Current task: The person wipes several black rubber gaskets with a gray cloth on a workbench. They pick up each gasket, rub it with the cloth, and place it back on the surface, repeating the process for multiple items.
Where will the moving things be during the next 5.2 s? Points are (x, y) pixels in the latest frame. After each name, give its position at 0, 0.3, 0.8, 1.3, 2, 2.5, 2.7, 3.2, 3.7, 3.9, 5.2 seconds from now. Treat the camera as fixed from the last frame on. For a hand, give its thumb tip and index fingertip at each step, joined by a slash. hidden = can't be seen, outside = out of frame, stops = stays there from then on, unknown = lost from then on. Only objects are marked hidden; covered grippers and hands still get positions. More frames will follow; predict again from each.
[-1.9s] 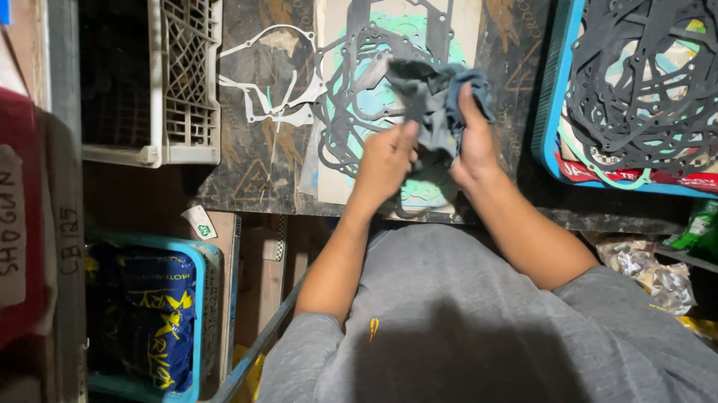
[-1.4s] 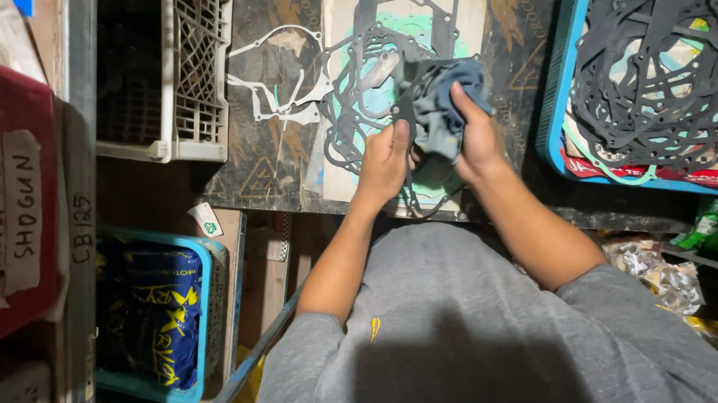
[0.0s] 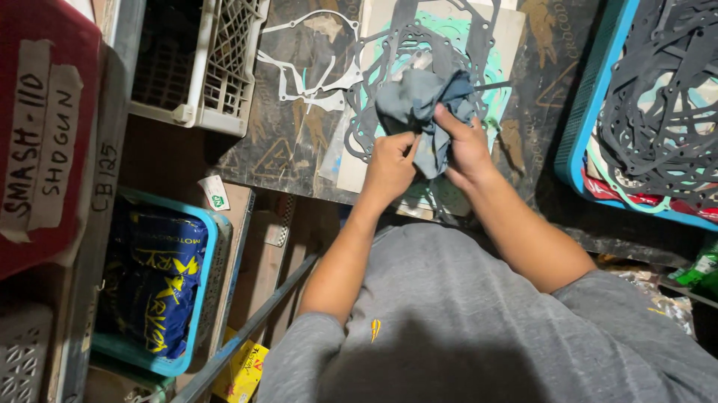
gray-blue cloth: (426, 110) (441, 122) (465, 110) (457, 117) (456, 104) (452, 112) (462, 96) (456, 98) (438, 104) (436, 108) (438, 110)
black rubber gasket: (451, 140) (455, 144) (452, 145) (464, 143) (463, 127) (464, 132) (457, 143) (457, 142) (468, 126) (472, 122) (456, 127)
left hand: (423, 134)/(415, 162) (420, 131)/(414, 158) (417, 127)/(414, 161) (436, 129)/(422, 160) (427, 122)/(424, 144) (429, 128)/(417, 149) (427, 130)/(427, 153) (418, 137)/(421, 160) (423, 142)/(429, 144) (423, 132)/(425, 143) (404, 119)/(411, 146)
right hand: (438, 112)/(436, 102) (435, 120)/(440, 111) (489, 93)/(481, 85) (453, 107)/(457, 100) (454, 97)/(458, 87) (438, 110)/(445, 98) (464, 85)/(455, 81) (455, 86)/(457, 80) (439, 100)/(443, 98) (437, 105)/(442, 98) (430, 106)/(439, 95)

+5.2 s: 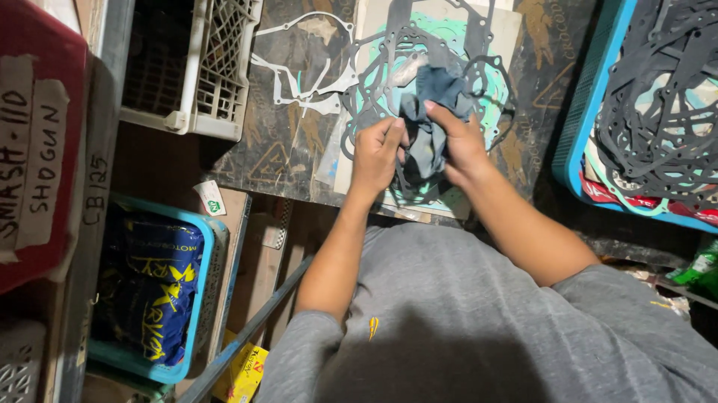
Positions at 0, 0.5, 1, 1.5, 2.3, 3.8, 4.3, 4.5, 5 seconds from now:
black rubber gasket: (451, 129) (451, 133) (444, 141) (450, 127) (449, 136) (458, 135) (454, 144) (454, 142) (461, 131)
left hand: (399, 122)/(406, 148) (406, 122)/(406, 140) (416, 131)/(416, 155) (412, 135)/(412, 150) (401, 122)/(414, 137) (415, 145)/(416, 156) (416, 140)/(419, 155) (403, 136)/(412, 153) (408, 131)/(406, 149)
right hand: (425, 108)/(433, 97) (420, 107)/(432, 93) (443, 87)/(440, 84) (416, 110)/(425, 92) (437, 98)/(440, 94) (426, 95)/(430, 87) (426, 107)/(424, 104) (447, 103)/(438, 107) (416, 115)/(421, 105)

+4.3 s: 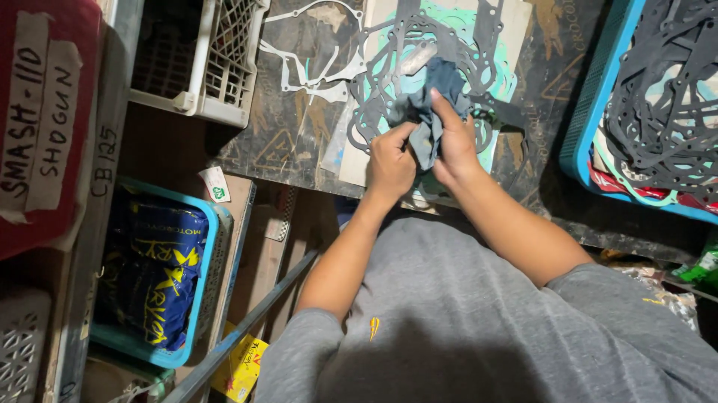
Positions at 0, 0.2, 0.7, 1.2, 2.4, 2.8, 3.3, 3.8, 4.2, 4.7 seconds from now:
gray-blue cloth: (433, 106) (440, 106) (433, 114) (434, 109) (434, 124) (437, 117) (440, 110) (448, 109) (438, 118) (435, 103)
black rubber gasket: (460, 134) (460, 132) (467, 121) (468, 116) (457, 113) (453, 112) (451, 113) (452, 117) (451, 121) (445, 112)
left hand: (422, 129)/(424, 145) (408, 124)/(417, 143) (414, 120)/(411, 139) (411, 121)/(412, 141) (411, 121)/(406, 145) (420, 129)/(414, 147) (414, 141)/(409, 156) (416, 135)/(414, 147) (410, 130)/(403, 155) (399, 109)/(403, 122)
right hand: (432, 96)/(430, 94) (454, 93)/(444, 98) (422, 104)/(427, 95) (429, 99)/(435, 89) (423, 116)/(435, 102) (429, 107)/(435, 103) (433, 99)/(446, 84) (445, 99)/(447, 89) (421, 114)/(439, 94) (430, 93)/(441, 82)

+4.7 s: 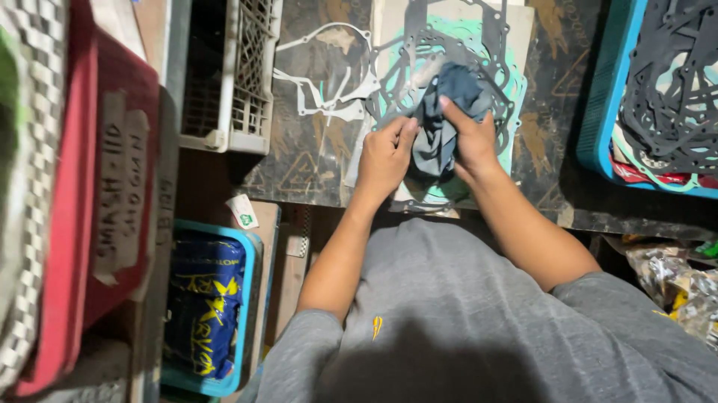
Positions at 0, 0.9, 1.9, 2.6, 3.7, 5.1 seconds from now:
gray-blue cloth: (447, 112) (398, 95) (397, 96) (419, 72) (386, 97) (413, 95)
black rubber gasket: (458, 121) (416, 111) (408, 112) (431, 99) (413, 100) (432, 77)
left hand: (412, 123)/(417, 135) (379, 111)/(380, 118) (381, 115)/(378, 128) (392, 95)/(393, 107) (365, 83)/(366, 109) (384, 57)/(387, 80)
right hand: (441, 103)/(451, 90) (400, 98)/(414, 87) (405, 95)/(417, 81) (420, 76)/(433, 68) (381, 108)/(394, 97) (406, 100)/(452, 46)

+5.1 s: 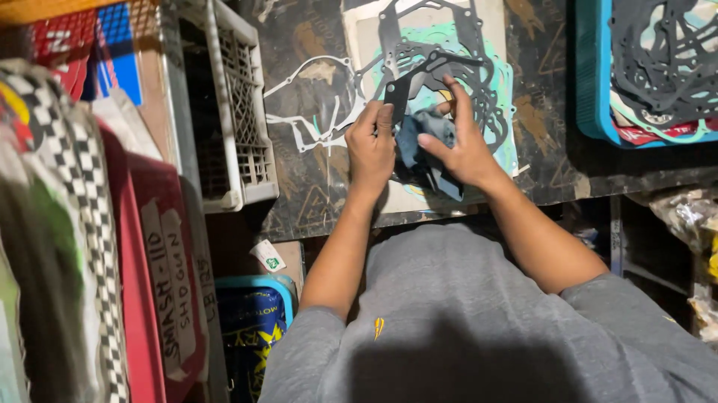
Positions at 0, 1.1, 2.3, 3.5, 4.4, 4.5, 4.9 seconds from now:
gray-blue cloth: (429, 146) (493, 97) (493, 97) (493, 97) (416, 66) (427, 43) (424, 32)
black rubber gasket: (438, 112) (504, 80) (547, 63) outside hidden hidden hidden
black rubber gasket: (433, 54) (433, 54) (433, 54) (433, 54) (433, 54) (433, 54) (416, 44)
left hand: (387, 103)/(394, 121) (445, 62)/(453, 66) (492, 32)/(504, 48) (602, 99)/(623, 65) (386, 70)/(393, 61) (374, 72)/(374, 62) (382, 70)/(368, 71)
right hand: (415, 134)/(447, 73) (449, 155)/(448, 135) (502, 159)/(497, 133) (692, 147)/outside (415, 116)/(434, 81) (446, 91)/(474, 49) (446, 82)/(458, 44)

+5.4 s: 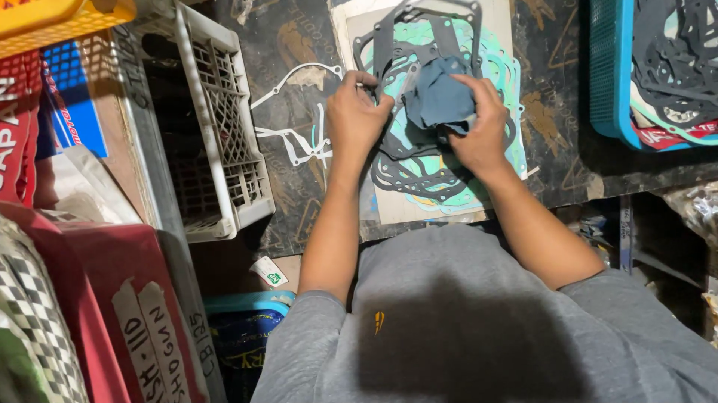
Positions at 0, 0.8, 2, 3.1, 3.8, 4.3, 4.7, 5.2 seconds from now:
gray-blue cloth: (440, 96) (453, 112) (425, 161) (439, 155) (416, 143) (406, 153) (403, 192) (388, 172)
black rubber gasket: (426, 65) (447, 71) (449, 122) (447, 124) (433, 143) (429, 138) (423, 138) (415, 140)
left hand: (384, 98)/(372, 89) (391, 91)/(385, 83) (408, 158)/(411, 153) (419, 157)/(420, 155) (413, 157)/(407, 173) (397, 148)/(388, 150) (371, 138)/(369, 128) (381, 146)/(379, 169)
right hand: (446, 121)/(452, 79) (471, 111)/(470, 78) (410, 126)/(427, 100) (428, 121)/(427, 107) (423, 105)/(431, 88) (416, 113)/(422, 97) (440, 108)/(386, 124) (392, 128)/(387, 121)

